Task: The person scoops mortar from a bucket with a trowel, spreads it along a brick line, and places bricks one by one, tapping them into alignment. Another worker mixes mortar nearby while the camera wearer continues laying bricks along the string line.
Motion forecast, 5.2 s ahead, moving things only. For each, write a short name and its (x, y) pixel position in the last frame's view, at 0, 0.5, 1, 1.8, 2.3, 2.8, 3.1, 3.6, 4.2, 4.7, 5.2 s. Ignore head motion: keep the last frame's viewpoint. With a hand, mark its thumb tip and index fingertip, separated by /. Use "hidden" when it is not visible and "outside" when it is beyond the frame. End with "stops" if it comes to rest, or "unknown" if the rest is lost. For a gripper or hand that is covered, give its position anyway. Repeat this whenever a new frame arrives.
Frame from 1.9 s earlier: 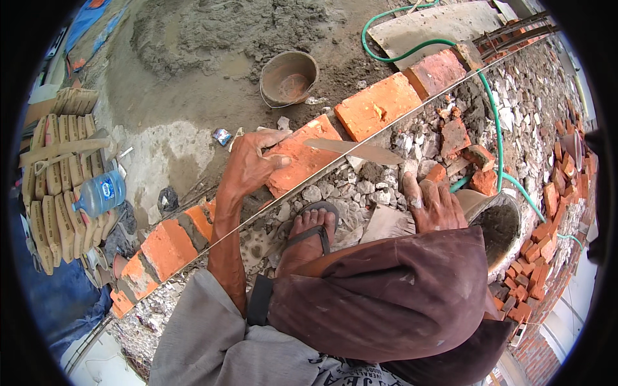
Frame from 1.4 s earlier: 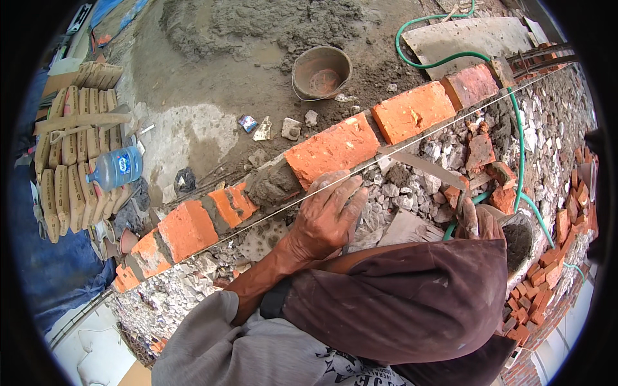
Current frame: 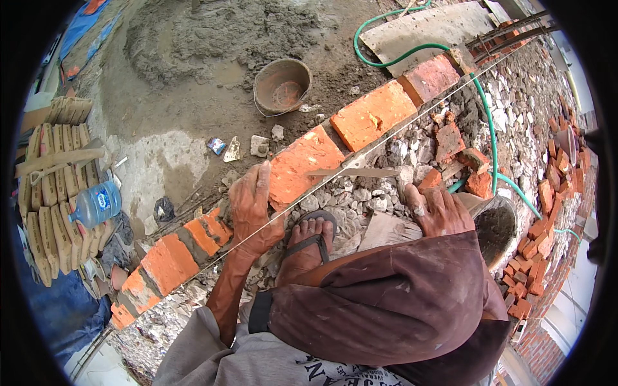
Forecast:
steel trowel with wooden handle: (372, 173) (386, 151) (424, 129) (430, 121) (485, 125) (496, 258) (506, 249) (478, 237) (490, 214) (479, 223) (485, 228)
mortar-stained bucket: (492, 228) (492, 228) (492, 228) (492, 228) (492, 228) (503, 256) (529, 274) (531, 279) (535, 274) (540, 278) (537, 267)
orange-red clay brick: (303, 166) (303, 166) (315, 156) (305, 165) stops
left hand: (283, 208)/(266, 162) (283, 209)/(265, 163) (331, 182)/(299, 129) (356, 148)/(338, 105) (360, 146)/(351, 102) (510, 200)/(490, 197) (531, 221)/(516, 216) (518, 239)/(509, 233) (524, 201)/(511, 200) (530, 212)/(519, 207) (525, 201)/(516, 198)
right hand: (430, 217)/(420, 188) (409, 180)/(403, 155) (463, 188)/(461, 158) (457, 189)/(462, 154) (494, 196)/(502, 179) (488, 302)/(495, 298) (481, 293)/(491, 285) (463, 256)/(464, 261) (488, 231)/(485, 227) (464, 256)/(475, 242) (480, 263)/(481, 261)

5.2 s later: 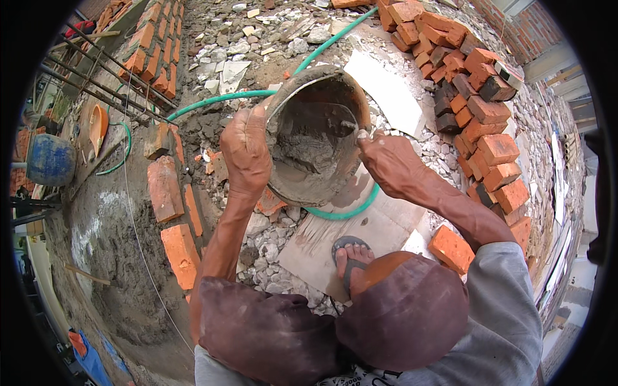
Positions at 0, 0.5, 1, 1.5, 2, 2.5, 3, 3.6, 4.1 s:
steel trowel with wooden handle: (323, 140) (317, 172) (240, 205) (144, 157) (139, 145) (158, 137) (165, 143) (156, 139) (177, 134)
mortar-stained bucket: (314, 137) (290, 149) (269, 160) (272, 168) (269, 195) (270, 199) (269, 202) (264, 203) (267, 191)
left hand: (259, 108)/(264, 115) (248, 107)/(253, 129) (241, 157)/(252, 141) (292, 199)/(287, 185) (297, 190)/(297, 196) (298, 188)/(300, 195) (297, 189)/(298, 195) (291, 189)/(295, 198) (308, 200)/(296, 204)
right hand: (369, 154)/(371, 148) (351, 182)/(357, 188) (313, 210)/(315, 214) (150, 165)/(151, 177) (171, 150)/(183, 149) (197, 133)/(205, 128) (201, 138)/(207, 135) (198, 137)/(202, 135) (210, 137)/(229, 128)

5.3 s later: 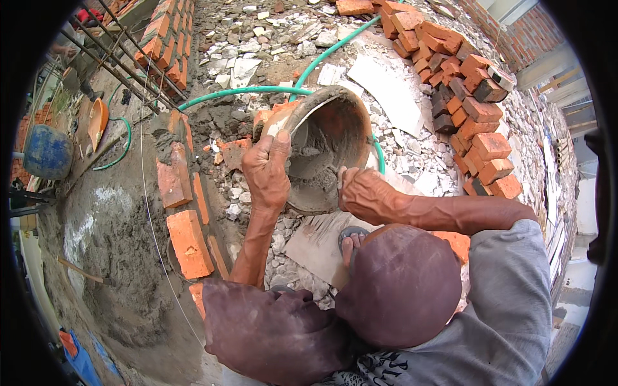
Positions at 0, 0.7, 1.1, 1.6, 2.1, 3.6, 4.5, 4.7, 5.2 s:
steel trowel with wooden handle: (317, 169) (332, 192) (354, 150) (305, 176) (328, 147) (192, 194) (203, 194) (214, 186) (234, 274)
mortar-stained bucket: (319, 147) (320, 152) (318, 151) (317, 148) (336, 152) (343, 163) stops
left hand: (284, 131)/(284, 154) (294, 146)/(286, 170) (309, 151)/(296, 175) (271, 143)/(273, 161) (270, 159)/(287, 161) (349, 359)/(322, 342) (407, 297)/(387, 304) (403, 291)/(382, 302) (412, 306)/(390, 300)
right hand: (359, 188)/(356, 174) (340, 186)/(334, 206) (371, 178)/(376, 176) (331, 201)/(339, 201) (389, 184)/(388, 173) (240, 223)/(237, 210) (252, 211)/(243, 198) (245, 217)/(250, 203) (249, 267)/(242, 284)

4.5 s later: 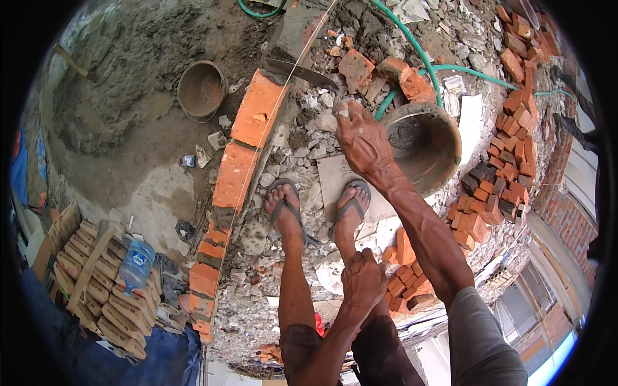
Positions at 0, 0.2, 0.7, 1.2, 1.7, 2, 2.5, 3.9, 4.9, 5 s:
steel trowel with wooden handle: (311, 76) (331, 82) (287, 163) (295, 148) (311, 35) (300, 94) (278, 146) (339, 11) (428, 177) (425, 173)
mortar-stained bucket: (417, 149) (417, 149) (417, 149) (417, 149) (417, 149) (417, 149) (417, 149) (417, 149) (414, 152) (410, 160)
left hand: (383, 265)/(368, 259) (385, 260)/(366, 255) (381, 272)/(370, 257) (377, 264)/(365, 256) (376, 262)/(365, 254) (378, 262)/(366, 251) (380, 262)/(372, 252) (383, 257)/(365, 248) (396, 139)/(387, 135) (417, 155)/(407, 150)
right hand: (344, 130)/(344, 113) (340, 133)/(348, 123) (305, 167)/(289, 177) (311, 174)/(313, 180) (342, 60)/(355, 54) (342, 112)/(347, 114) (318, 195)/(316, 174) (352, 51)/(365, 50) (439, 206)/(429, 196) (436, 187)/(428, 183)

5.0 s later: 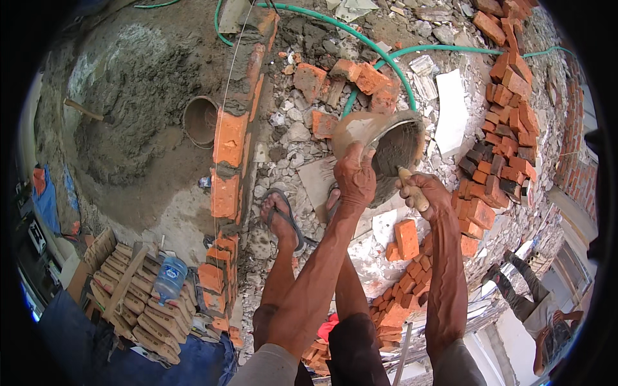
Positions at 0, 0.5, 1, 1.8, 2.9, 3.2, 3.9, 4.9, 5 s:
steel trowel with wooden handle: (394, 164) (379, 215) outside hidden hidden hidden hidden (448, 157) (493, 228)
mortar-stained bucket: (379, 154) (399, 195) outside hidden hidden hidden (225, 296) stops
left hand: (370, 149)/(363, 146) (376, 239)/(365, 224) unknown
right hand: (407, 177)/(401, 174) (399, 262)/(401, 225) outside/(406, 381) unknown

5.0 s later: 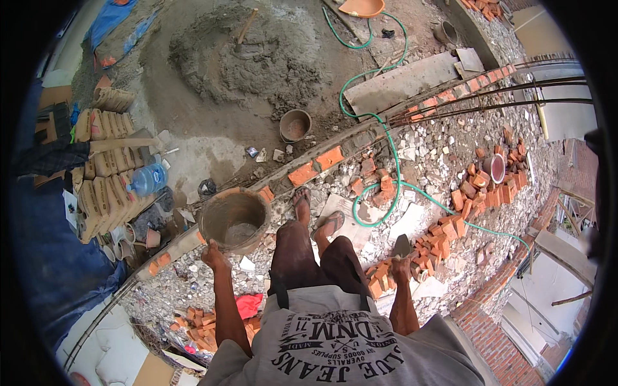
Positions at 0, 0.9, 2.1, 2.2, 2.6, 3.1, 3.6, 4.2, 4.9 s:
steel trowel with wooden handle: (402, 248) (376, 233) (381, 260) (382, 261) (379, 251) (380, 203) (378, 188) (410, 183) (409, 180)
mortar-stained bucket: (235, 220) (258, 119) (296, 123) stops
left hand: (209, 237)/(213, 240) (236, 136)/(239, 141) (258, 241)/(260, 242) (263, 250)/(263, 252) (272, 228)/(270, 229) (336, 233)/(336, 234) (345, 235)/(341, 238) (345, 224)/(342, 229) (344, 221)/(342, 226)
right hand: (392, 261)/(394, 261) (373, 256)/(375, 258) (375, 279)/(377, 279) (374, 280)/(377, 280) (371, 274)/(373, 271) (375, 217)/(381, 217) (376, 203)/(377, 204) (392, 175)/(398, 173) (381, 153)/(382, 144)

